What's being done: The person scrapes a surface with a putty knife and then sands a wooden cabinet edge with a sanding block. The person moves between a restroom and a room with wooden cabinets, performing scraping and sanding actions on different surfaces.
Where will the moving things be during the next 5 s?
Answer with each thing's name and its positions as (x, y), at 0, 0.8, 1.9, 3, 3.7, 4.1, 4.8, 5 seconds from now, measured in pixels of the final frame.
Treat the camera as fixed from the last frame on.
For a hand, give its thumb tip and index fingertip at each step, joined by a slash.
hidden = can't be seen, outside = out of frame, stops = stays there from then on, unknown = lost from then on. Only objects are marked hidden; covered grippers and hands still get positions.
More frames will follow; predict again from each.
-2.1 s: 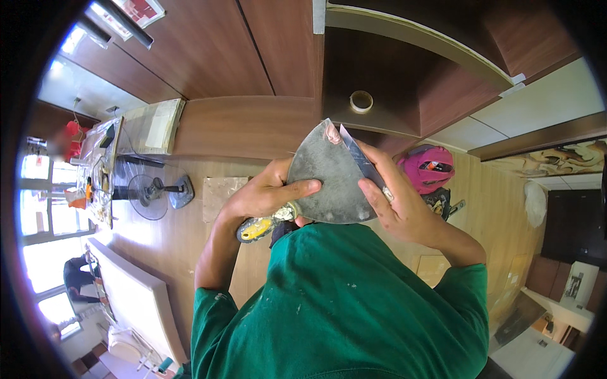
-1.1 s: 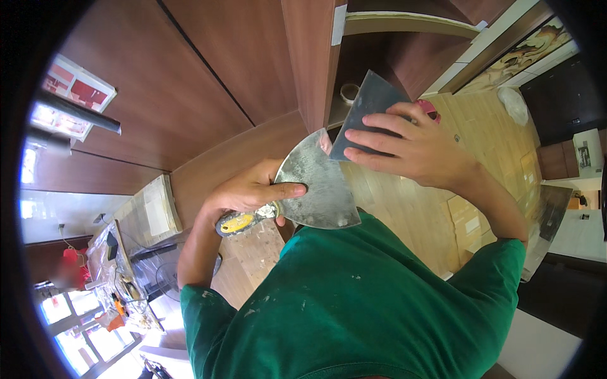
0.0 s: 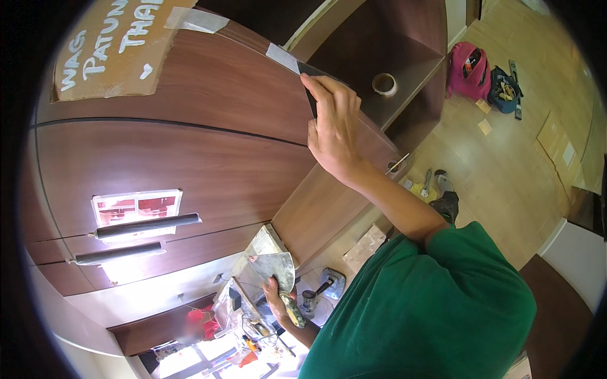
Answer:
wide putty knife with yellow and grey handle: (278, 279) (274, 272) (277, 260) (288, 266) (326, 255) (317, 226) (335, 217) (327, 228)
flat blue steel scraper blade: (311, 90) (302, 83) (294, 82) (304, 130) (363, 193) (352, 241) (366, 216) (358, 229)
left hand: (266, 276)/(274, 273) (265, 271)/(271, 265) (267, 258)/(272, 255) (275, 262)/(284, 252) (329, 263)/(334, 248) (324, 229)/(309, 217) (339, 227)/(326, 210) (332, 236)/(326, 225)
right hand: (314, 115)/(306, 76) (307, 109)/(297, 73) (294, 108)/(289, 74) (317, 150)/(291, 125) (375, 198)/(342, 189) (343, 222)/(322, 205) (356, 183)/(339, 180) (347, 203)/(332, 194)

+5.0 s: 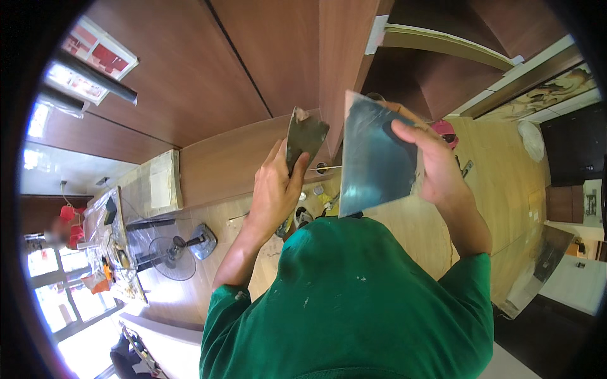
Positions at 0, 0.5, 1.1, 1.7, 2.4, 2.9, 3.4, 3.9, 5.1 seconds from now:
wide putty knife with yellow and grey handle: (301, 148) (298, 137) (290, 161) (263, 174) (265, 171) (267, 168) (270, 165) (267, 172) (271, 170)
flat blue steel scraper blade: (377, 154) (343, 167) (400, 92) (426, 42) (423, 40) (425, 38) (420, 43) (420, 46) (421, 50)
left hand: (303, 159)/(299, 145) (301, 151)/(299, 117) (292, 161)/(288, 151) (266, 166)/(263, 163) (267, 162)/(264, 159) (269, 161)/(268, 159) (272, 157)/(269, 155) (268, 165)/(267, 161) (272, 162)/(271, 161)
right hand: (398, 121)/(372, 108) (360, 131)/(337, 117) (418, 87)/(410, 63) (419, 64)/(403, 36) (412, 59)/(396, 33) (415, 60)/(401, 33) (412, 66)/(393, 40) (414, 69)/(396, 42) (411, 73)/(397, 45)

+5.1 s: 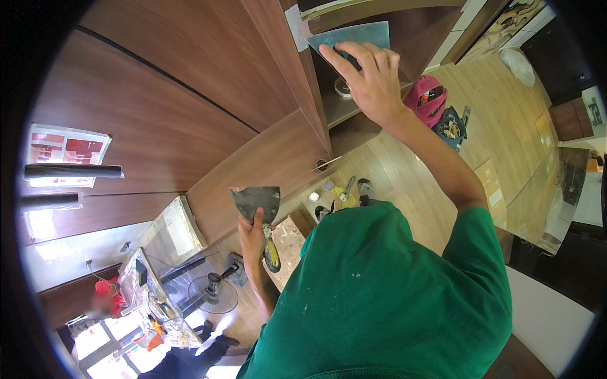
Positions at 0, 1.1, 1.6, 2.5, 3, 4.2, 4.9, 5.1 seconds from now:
wide putty knife with yellow and grey handle: (261, 214) (259, 214) (261, 208) (300, 221) (307, 226) (258, 169) (261, 197) (259, 227)
flat blue steel scraper blade: (351, 42) (344, 30) (346, 42) (381, 142) (375, 144) (525, 62) hidden outside
left hand: (258, 207)/(259, 204) (258, 208)/(256, 204) (260, 201)/(261, 197) (291, 227)/(300, 198) (306, 231)/(314, 208) (248, 172)/(241, 152) (266, 166)/(252, 151) (252, 230)/(246, 212)
right hand: (353, 70)/(320, 51) (346, 58)/(311, 40) (354, 70)/(316, 54) (417, 152)/(376, 155) (402, 163)/(368, 176) (532, 61)/(520, 38) unknown

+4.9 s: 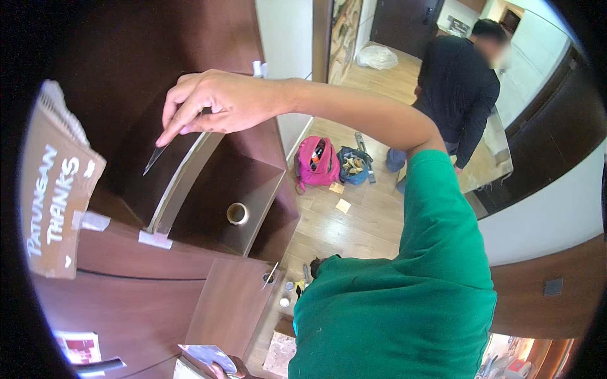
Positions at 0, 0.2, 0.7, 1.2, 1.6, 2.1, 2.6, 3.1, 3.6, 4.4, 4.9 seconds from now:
wide putty knife with yellow and grey handle: (213, 359) (224, 377) outside outside outside outside outside outside (270, 378) (257, 353) (246, 365)
flat blue steel scraper blade: (161, 152) (147, 203) (152, 236) (162, 246) (162, 247) (164, 252) (161, 253) (161, 252) (162, 251) (226, 277) (195, 258)
left hand: (203, 341)/(190, 333) outside/(212, 370) outside outside outside outside outside outside outside (250, 361)/(243, 336) (244, 372)/(237, 358)
right hand: (184, 138)/(162, 151) (168, 179)/(148, 204) (175, 222)/(159, 245) (181, 231)/(168, 252) (181, 232)/(168, 253) (186, 236)/(172, 258) (184, 236)/(170, 259) (177, 233)/(164, 258) (176, 232)/(168, 259) (254, 283)/(232, 300) (203, 253)/(186, 250)

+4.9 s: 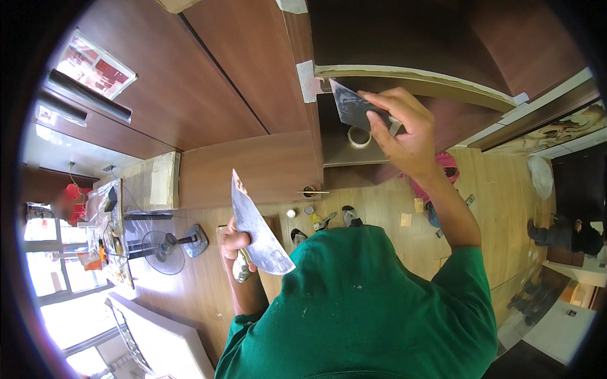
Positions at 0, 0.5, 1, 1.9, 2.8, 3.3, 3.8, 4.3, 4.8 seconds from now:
wide putty knife with yellow and grey handle: (254, 235) (248, 239) (247, 240) (317, 232) (439, 225) (502, 245) (536, 251) (532, 236) (507, 156)
flat blue steel scraper blade: (358, 108) (350, 108) (343, 111) (376, 183) (501, 230) (517, 254) (547, 233) (554, 221) (553, 173)
left hand: (243, 237)/(255, 219) (238, 239)/(246, 226) (236, 240)/(245, 224) (302, 236)/(320, 207) (446, 226)/(441, 214) (511, 247)/(502, 248) (545, 251)/(530, 253) (540, 239)/(524, 226) (511, 166)/(504, 160)
right hand: (371, 115)/(363, 92) (364, 114)/(357, 92) (359, 115)/(347, 94) (391, 222)/(376, 215) (513, 224)/(507, 211) (523, 249)/(518, 246) (555, 228)/(550, 223) (547, 234)/(556, 233) (557, 176)/(555, 162)

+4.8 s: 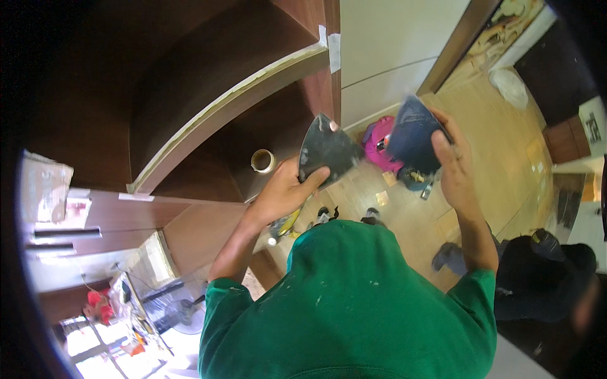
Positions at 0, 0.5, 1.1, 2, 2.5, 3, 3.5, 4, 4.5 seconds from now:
wide putty knife with yellow and grey handle: (321, 163) (314, 132) (327, 122) (298, 179) (287, 187) (288, 187) (290, 188) (293, 188) (287, 189)
flat blue steel scraper blade: (415, 135) (358, 155) (366, 144) (383, 60) (369, 67) (370, 66) (372, 80) (384, 82) (367, 68)
left hand: (327, 174)/(327, 167) (314, 139)/(313, 122) (321, 135)/(329, 101) (297, 181)/(296, 176) (290, 192)/(291, 185) stops
right hand: (426, 136)/(414, 115) (376, 118)/(354, 111) (379, 110)/(360, 104) (374, 87)/(355, 68) (361, 89)/(342, 78) (354, 91)/(338, 77) (358, 107)/(339, 92) (372, 109)/(354, 93) (356, 97)/(337, 81)

